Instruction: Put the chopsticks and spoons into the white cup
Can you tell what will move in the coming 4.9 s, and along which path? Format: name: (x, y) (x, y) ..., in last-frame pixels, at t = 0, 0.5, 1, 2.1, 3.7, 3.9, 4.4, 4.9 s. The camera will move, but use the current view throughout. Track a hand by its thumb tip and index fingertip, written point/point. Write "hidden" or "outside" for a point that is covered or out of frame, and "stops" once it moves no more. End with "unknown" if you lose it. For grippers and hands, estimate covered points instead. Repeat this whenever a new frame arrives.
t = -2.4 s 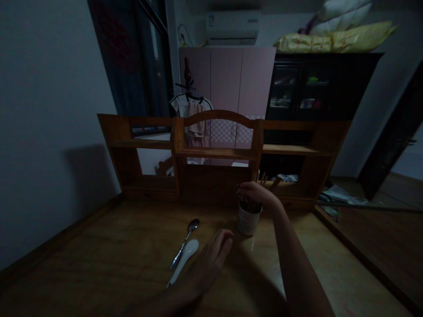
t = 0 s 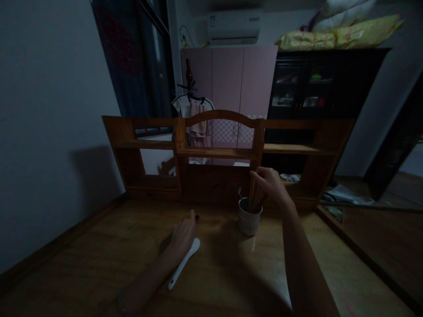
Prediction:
metal spoon: (194, 220) (215, 213) (223, 197) (254, 193) (251, 203) (251, 204) (250, 204) hidden
left hand: (192, 224)/(192, 212) (206, 220)/(216, 205) (213, 221)/(210, 202) (214, 221)/(218, 209) (209, 238)/(202, 228) (208, 239)/(204, 235) unknown
right hand: (252, 172)/(259, 181) (226, 192)/(231, 199) (234, 179)/(232, 175) (255, 178)/(256, 177) (246, 187)/(253, 197) (246, 186)/(254, 196) (246, 185)/(254, 194) (228, 204)/(231, 208)

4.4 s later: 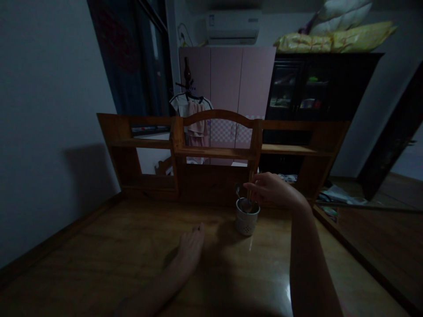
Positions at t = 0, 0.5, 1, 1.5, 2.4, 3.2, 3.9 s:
white ceramic spoon: hidden hidden (204, 227) (203, 220) (271, 184) (253, 202) (252, 209)
right hand: (245, 185)/(252, 194) (226, 205)/(229, 209) (211, 227)/(209, 223) (211, 218)/(207, 217) (275, 170)/(279, 175) (254, 201)/(257, 203) (251, 206)/(255, 211)

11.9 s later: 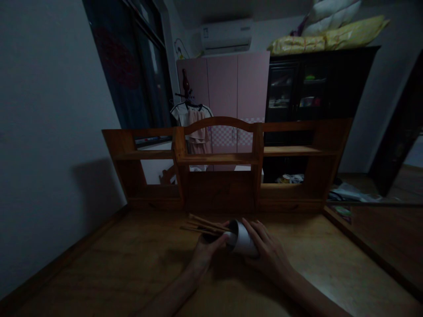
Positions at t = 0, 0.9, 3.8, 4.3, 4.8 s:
bunch of wooden chopsticks: (207, 227) (208, 228) (205, 240) (204, 241) (199, 234)
white ceramic spoon: (230, 238) (228, 240) (227, 250) (228, 247) (224, 240)
left hand: (227, 235)/(226, 224) (227, 237)/(226, 225) (228, 251)/(228, 242) (231, 253)/(228, 241) (223, 237)/(221, 233)

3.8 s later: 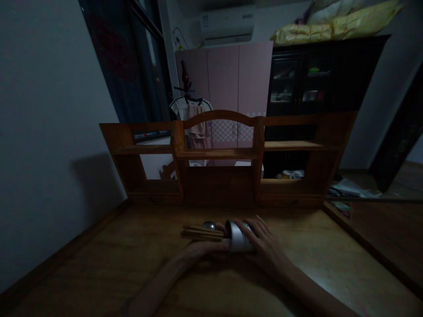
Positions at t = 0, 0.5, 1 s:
white ceramic spoon: (225, 243) (227, 241) (223, 234)
left hand: (227, 244)/(227, 236) (230, 246)/(227, 234) (222, 231)/(220, 227)

